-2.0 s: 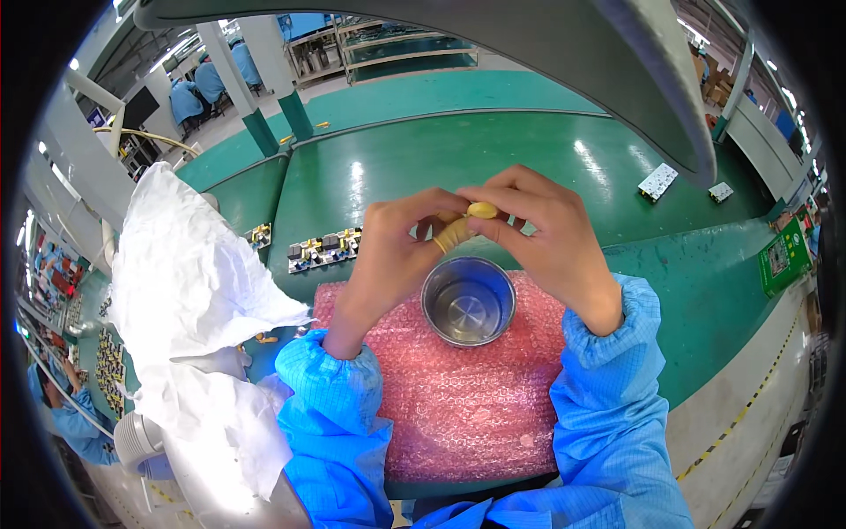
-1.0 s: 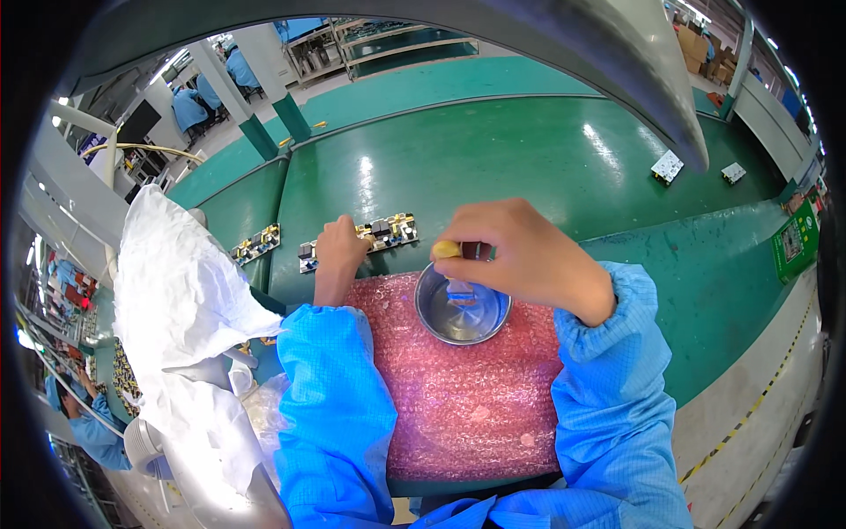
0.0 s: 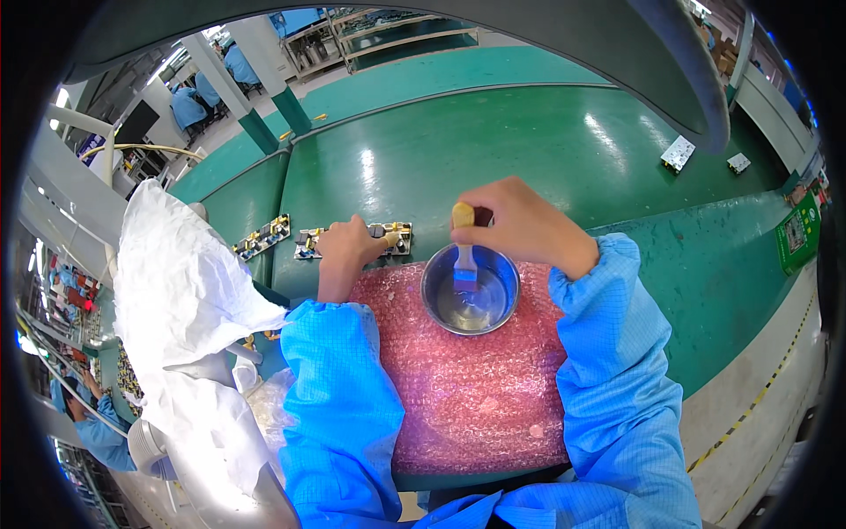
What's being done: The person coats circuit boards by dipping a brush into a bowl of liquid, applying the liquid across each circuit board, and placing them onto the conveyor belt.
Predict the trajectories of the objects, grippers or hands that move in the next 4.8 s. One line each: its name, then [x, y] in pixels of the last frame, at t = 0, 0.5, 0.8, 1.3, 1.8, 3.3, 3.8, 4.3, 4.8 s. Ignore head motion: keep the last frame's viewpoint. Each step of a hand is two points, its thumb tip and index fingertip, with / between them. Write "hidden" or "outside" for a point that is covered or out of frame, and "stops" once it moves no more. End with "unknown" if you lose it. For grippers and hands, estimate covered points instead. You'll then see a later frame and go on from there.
flat brush with yellow handle: [464, 251] [482, 214] [488, 207] [497, 219] [497, 213] [456, 160] [486, 152] [512, 140] [541, 125]
long white circuit board: [353, 241] [359, 240] [364, 238] [388, 198] [397, 175] [425, 174] [426, 169] [419, 167] [415, 166]
left hand: [390, 239]/[357, 238] [401, 237]/[365, 235] [406, 236]/[369, 232] [391, 200]/[371, 200] [352, 166]/[382, 168] [385, 177]/[430, 157] [375, 174]/[418, 152] [344, 175]/[397, 147] [332, 177]/[393, 145]
right hand: [466, 241]/[471, 232] [482, 197]/[490, 190] [491, 190]/[499, 185] [491, 210]/[491, 204] [497, 198]/[499, 187] [506, 131]/[488, 131] [523, 127]/[514, 129] [547, 116]/[540, 119] [579, 107]/[575, 109]

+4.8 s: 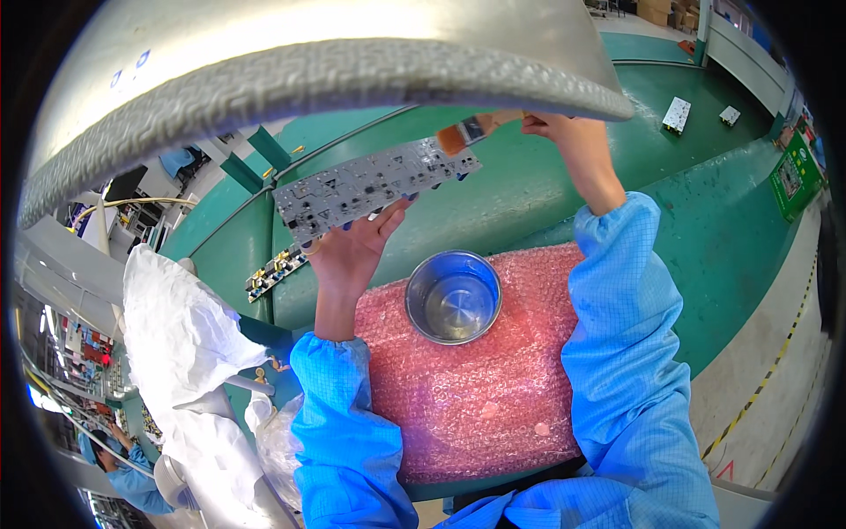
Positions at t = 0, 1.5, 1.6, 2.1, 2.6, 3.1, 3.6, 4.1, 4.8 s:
flat brush with yellow handle: [493, 122] [488, 143] [494, 135] [470, 132] [459, 149] [457, 170] [462, 171] [451, 173] [424, 195]
left hand: [298, 212]/[353, 170] [293, 212]/[338, 166] [291, 209]/[336, 166] [309, 206]/[355, 170] [315, 205]/[363, 170] [320, 204]/[362, 172] [321, 205]/[363, 172] [334, 204]/[373, 175] [355, 208]/[383, 180]
right hand: [526, 96]/[526, 98] [507, 146]/[500, 133] [508, 142]/[500, 129] [488, 139]/[484, 124] [479, 157]/[471, 139] [473, 175]/[465, 158] [473, 181]/[461, 163] [466, 187]/[454, 171] [456, 197]/[439, 180]

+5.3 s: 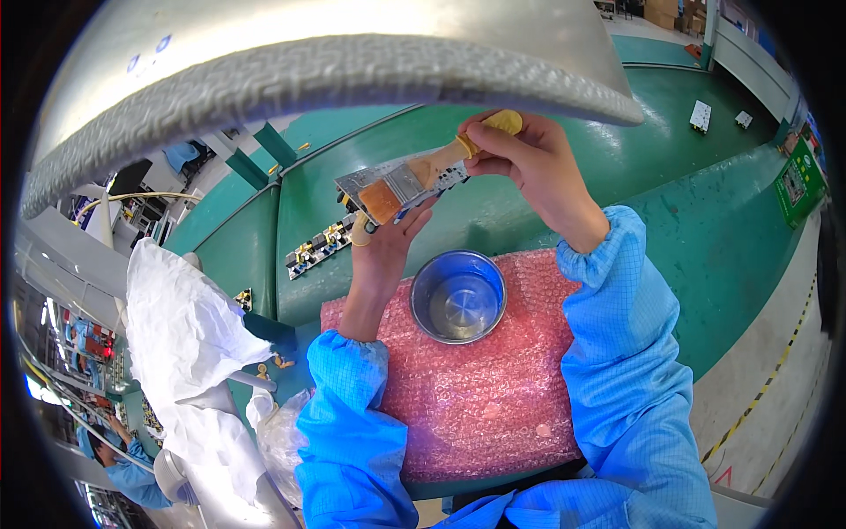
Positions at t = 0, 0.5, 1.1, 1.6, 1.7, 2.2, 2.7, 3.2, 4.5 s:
flat brush with yellow handle: [438, 164] [449, 167] [529, 126] [505, 145] [507, 145] [517, 137] [499, 157] [458, 263] [457, 227]
long white circuit board: [402, 184] [406, 183] [398, 170] [442, 192] [469, 203] [539, 182] stops
long white circuit board: [329, 242] [329, 242] [329, 242] [329, 242] [329, 242] [361, 227] [335, 250] [342, 250] [359, 199]
left hand: [366, 203]/[396, 176] [374, 202]/[400, 176] [311, 201]/[360, 165] [375, 211]/[406, 206] [402, 236]/[401, 222] [353, 238]/[346, 231] [330, 246]/[318, 244] [371, 241]/[340, 246] [315, 198]/[338, 196]
right hand: [476, 128]/[464, 126] [478, 136]/[471, 139] [549, 106]/[548, 110] [551, 103]/[552, 104] [549, 105]/[552, 102] [536, 116]/[537, 111] [519, 129]/[518, 126] [457, 251]/[459, 239] [459, 213]/[466, 208]

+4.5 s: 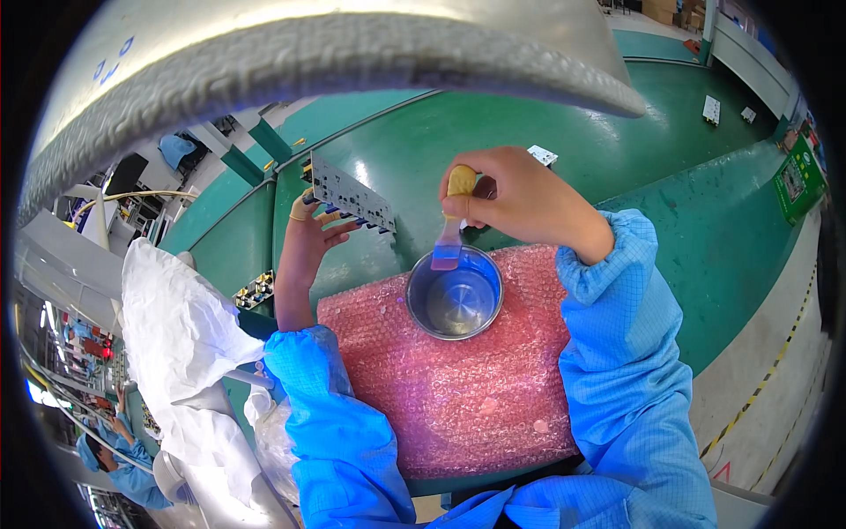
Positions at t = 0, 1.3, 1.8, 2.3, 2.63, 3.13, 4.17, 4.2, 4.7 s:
flat brush with yellow handle: [452, 222] [442, 139] [414, 165] [444, 151] [500, 129] [502, 127] [470, 130] [479, 126] [490, 136]
long white circuit board: [350, 194] [365, 173] [389, 189] [385, 181] [368, 175] [373, 174] [403, 188] [392, 190] [375, 169]
left hand: [309, 193]/[333, 191] [309, 190]/[358, 167] [350, 194]/[395, 169] [331, 196]/[374, 162] [293, 204]/[345, 161] [284, 209]/[343, 159] [385, 212]/[379, 182] [380, 213]/[370, 181] [285, 210]/[340, 160]
right hand: [454, 208]/[461, 202] [487, 109]/[472, 106] [457, 130]/[442, 127] [475, 125]/[469, 122] [521, 108]/[521, 104] [529, 103]/[526, 98] [502, 110]/[495, 105] [509, 106]/[503, 101] [506, 135]/[497, 123]

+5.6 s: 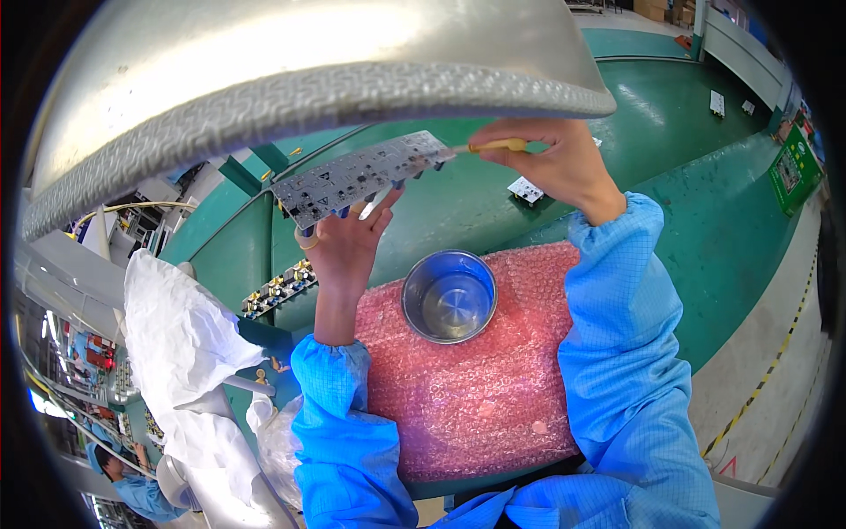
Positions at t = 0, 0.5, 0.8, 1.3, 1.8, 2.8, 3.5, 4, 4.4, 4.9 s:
flat brush with yellow handle: [476, 148] [452, 146] [464, 158] [435, 153] [411, 173] [418, 202] [437, 164] [482, 149] [502, 133] [503, 133]
long white circuit board: [362, 177] [389, 183] [373, 177] [380, 184] [383, 190] [378, 186] [394, 184] [391, 160] [462, 177] [535, 176]
left hand: [301, 209]/[341, 170] [321, 213]/[364, 173] [310, 210]/[350, 170] [325, 205]/[365, 171] [345, 203]/[380, 173] [341, 206]/[370, 183] [354, 205]/[385, 177] [298, 207]/[350, 174] [327, 210]/[366, 204] [350, 241]/[343, 235]
right hand: [487, 155]/[477, 142] [470, 153]/[462, 137] [477, 170]/[467, 155] [456, 166]/[448, 147] [439, 183]/[431, 164] [448, 199]/[432, 187] [468, 133]/[459, 133] [529, 113]/[530, 106] [523, 111]/[526, 107] [513, 121]/[517, 117]

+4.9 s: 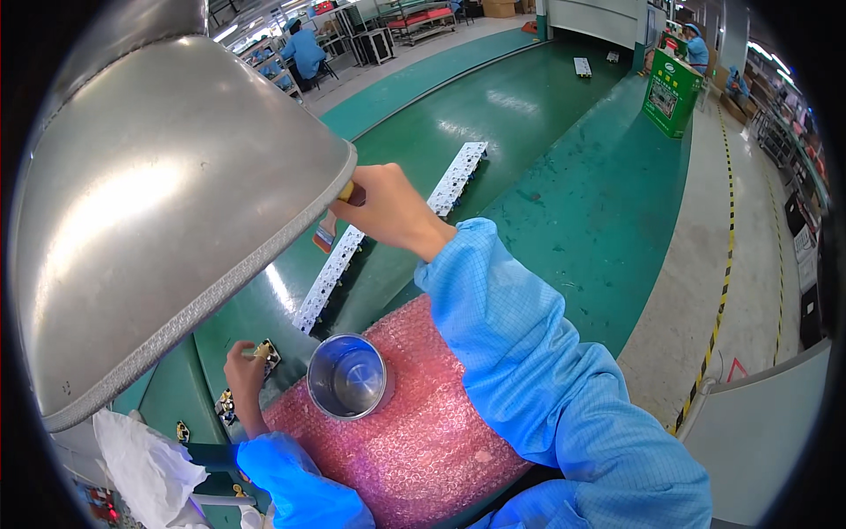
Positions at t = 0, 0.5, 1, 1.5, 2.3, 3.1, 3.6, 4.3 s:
flat brush with yellow handle: [334, 218] [328, 235] [325, 239] [323, 246] [320, 250] [317, 301] [332, 353] [340, 362]
long white circuit board: [247, 380] [249, 378] [252, 378] [253, 379] [258, 373] [251, 331] [250, 319] [253, 318]
left hand: [261, 350]/[253, 346] [265, 354]/[246, 367] [264, 360]/[240, 367] [268, 361]/[245, 371] [274, 354]/[250, 367] [248, 330]/[242, 336] [210, 330]/[222, 317] [218, 329]/[231, 316]
right hand: [339, 203]/[343, 197] [332, 220]/[329, 210] [330, 225]/[326, 217] [327, 234]/[326, 226] [325, 241]/[323, 226] [318, 282]/[309, 268] [326, 345]/[322, 337] [333, 352]/[329, 348]

